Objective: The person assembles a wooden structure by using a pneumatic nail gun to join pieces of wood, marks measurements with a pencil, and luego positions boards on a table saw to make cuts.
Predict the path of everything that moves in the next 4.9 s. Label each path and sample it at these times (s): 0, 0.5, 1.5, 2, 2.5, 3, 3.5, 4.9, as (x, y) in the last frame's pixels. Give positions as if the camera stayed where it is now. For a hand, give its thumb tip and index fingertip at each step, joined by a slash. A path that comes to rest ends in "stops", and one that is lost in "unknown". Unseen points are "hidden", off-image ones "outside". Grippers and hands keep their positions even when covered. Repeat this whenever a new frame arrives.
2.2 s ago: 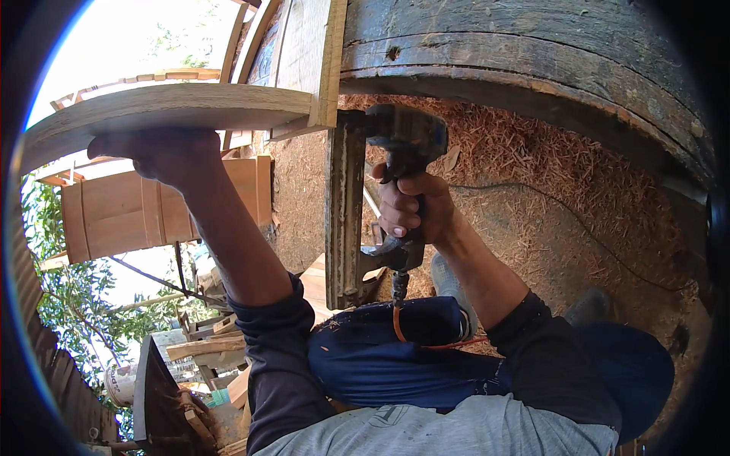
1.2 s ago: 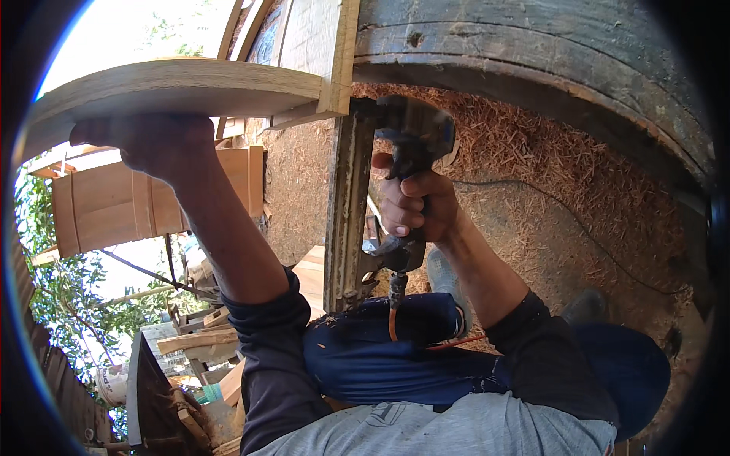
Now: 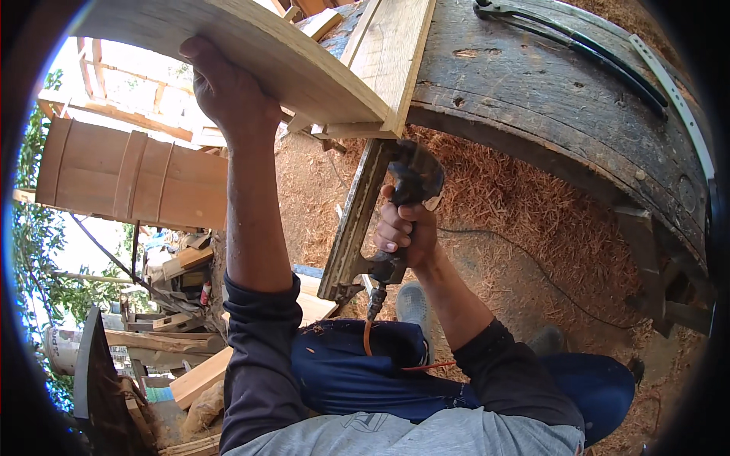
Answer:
pneumatic nail gun: (388, 214) (393, 210) (399, 208) (430, 211) (451, 213) (465, 214) stops
U-shaped wooden frame: (390, 48) (388, 55) (381, 70) (386, 48) (387, 53) (394, 17) (401, 22) (424, 49)
left hand: (187, 39)/(216, 29) (244, 31)/(189, 43) (263, 48)/(184, 38) (162, 88)/(210, 66) (175, 105)/(216, 65) (259, 162)/(275, 150) (336, 128)/(355, 123) (283, 103)/(290, 95)
right hand: (407, 208)/(388, 190) (410, 209)/(391, 188) (412, 208)/(385, 184) (438, 216)/(444, 207) (454, 236)/(464, 227) (392, 272)/(392, 241) (534, 31)/outside unknown

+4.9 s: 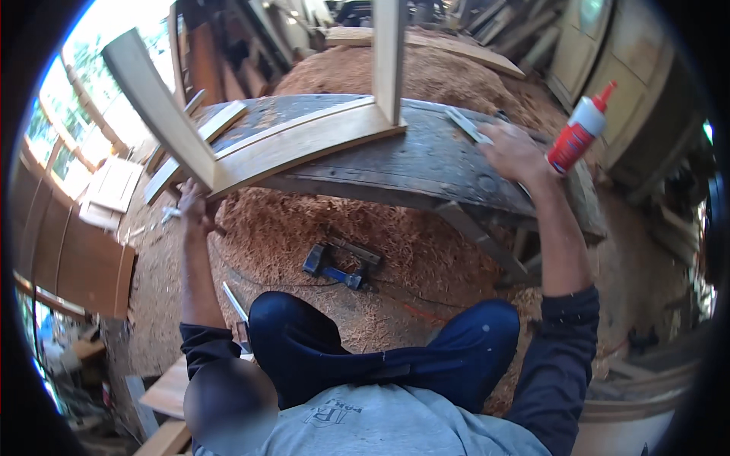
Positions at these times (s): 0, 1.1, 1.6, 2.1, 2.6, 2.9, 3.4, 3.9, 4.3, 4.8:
U-shaped wooden frame: (302, 139) (354, 145) stops
long black pincers: (502, 128) hidden hidden hidden (529, 161) stops
narrow wooden plank: (200, 139) (200, 139) (200, 147) (163, 205) (320, 198) (333, 185) (324, 183) (311, 178) (268, 174) (274, 176)
left hand: (202, 175)/(206, 169) (205, 155)/(209, 163) (164, 177)/(169, 175) (115, 275)/(118, 262) (236, 213)/(242, 202) (259, 194)/(261, 180) (261, 189)/(255, 174) (260, 196)/(246, 174) (276, 194)/(254, 168) (289, 200)/(255, 169)
right hand: (484, 147)/(482, 130) (494, 172)/(490, 160) (530, 185)/(530, 168) (346, 247)/(319, 224) (446, 215)/(442, 183) (474, 204)/(461, 171) (469, 203)/(466, 172) (469, 215)/(458, 169) (456, 211)/(445, 130) (276, 113)/(279, 115)

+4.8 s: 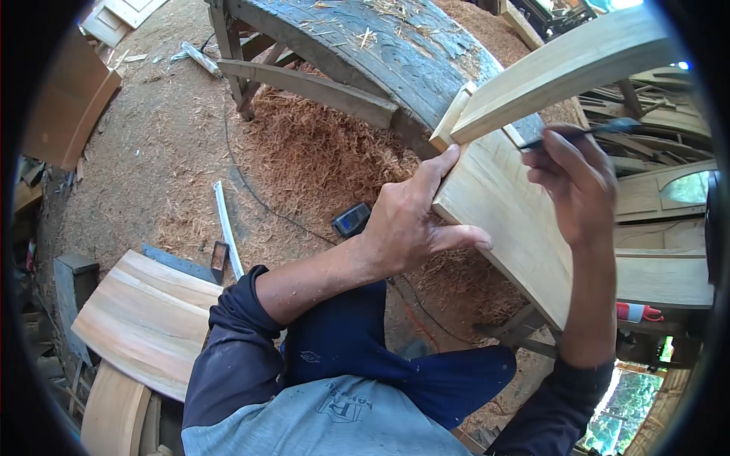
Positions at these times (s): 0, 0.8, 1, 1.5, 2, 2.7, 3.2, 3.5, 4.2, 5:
narrow wooden plank: (513, 228) (508, 222) (510, 221) (492, 262) (687, 350) hidden hidden hidden hidden hidden
black pen: (576, 133) (528, 130) (516, 130) (564, 297) (664, 379) hidden hidden hidden hidden hidden
left hand: (484, 248)/(451, 145) (485, 253)/(457, 146) (481, 249)/(458, 145) (408, 254)/(409, 197) (639, 385)/(635, 323) unknown
right hand: (555, 137)/(545, 132) (501, 129)/(497, 128) (520, 127)/(508, 125) (518, 275)/(524, 243) (657, 378)/(669, 353) unknown

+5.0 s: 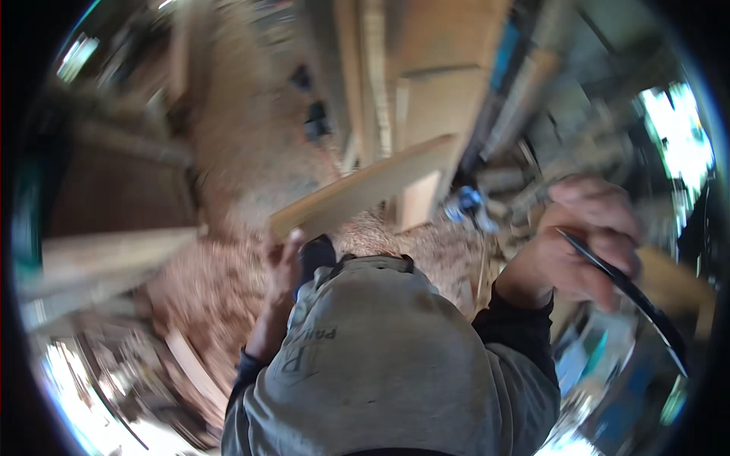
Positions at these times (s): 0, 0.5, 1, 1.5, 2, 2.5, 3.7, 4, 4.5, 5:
narrow wooden plank: (365, 186) (308, 208) (445, 237) (411, 239) (425, 264) (437, 288) (278, 283) (236, 235) (182, 81) (169, 94)
wide striped wooden panel: (461, 381) (461, 381) (461, 381) (461, 381) (461, 381) hidden (458, 295) (436, 249) (365, 173) (295, 105)
left hand: (296, 234)/(293, 220) (310, 198)/(316, 191) (431, 230)/(432, 213) (420, 235)/(423, 222) (465, 258)/(466, 242) (438, 288)/(437, 271) (277, 296)/(271, 291) (239, 263)/(235, 270) (168, 132)/(165, 136) (161, 107)/(161, 114)

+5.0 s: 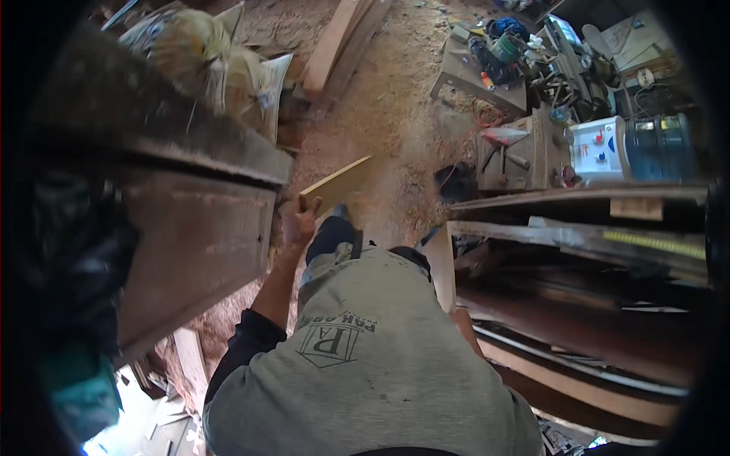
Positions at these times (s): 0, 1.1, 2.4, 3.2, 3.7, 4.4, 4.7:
narrow wooden plank: (336, 182) (360, 35) outside outside outside outside outside
wide striped wooden panel: (440, 268) outside outside outside outside outside outside
left hand: (318, 202)/(310, 200) (352, 34)/(341, 38) outside outside outside outside outside
right hand: (447, 311)/(451, 316) outside outside outside outside outside outside

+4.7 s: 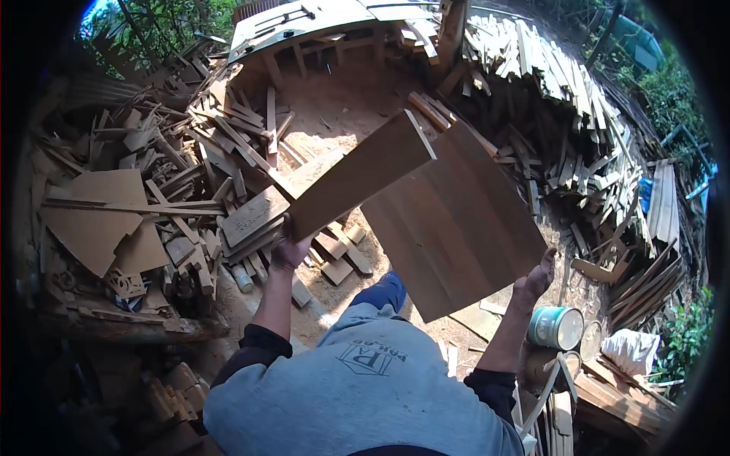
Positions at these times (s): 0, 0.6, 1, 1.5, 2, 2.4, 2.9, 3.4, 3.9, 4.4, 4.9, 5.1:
narrow wooden plank: (359, 173) (394, 119) (346, 59) hidden hidden hidden hidden hidden hidden hidden hidden hidden
wide striped wooden panel: (454, 222) (395, 105) (340, 57) (275, 43) (264, 53) (274, 36) (277, 30) (277, 30) (277, 30) (277, 30) (272, 45) (272, 42)
grey saw sled with long rail: hidden (395, 15) (395, 15) (395, 15) (395, 15) (395, 15) (394, 19) (376, 16) (362, 20) stops
left hand: (282, 216)/(305, 208) (345, 97)/(349, 104) (305, 59)/(306, 67) (267, 44)/(265, 51) (259, 56)/(257, 63) (278, 38)/(269, 40) (381, 11)/(376, 7) (365, 18)/(361, 17) (350, 24)/(346, 22) (345, 20)/(339, 18) (272, 48)/(263, 55) (279, 47)/(264, 48)
right hand: (553, 249)/(540, 245) (441, 65)/(436, 70) (407, 37)/(400, 43) (397, 50)/(396, 53) (389, 32)/(389, 35) (415, 12)/(416, 17) (443, 15)/(439, 16) (419, 8)/(417, 9) (404, 13)/(402, 14) (406, 18)/(402, 20) (380, 12)/(381, 14) (348, 15)/(348, 17)

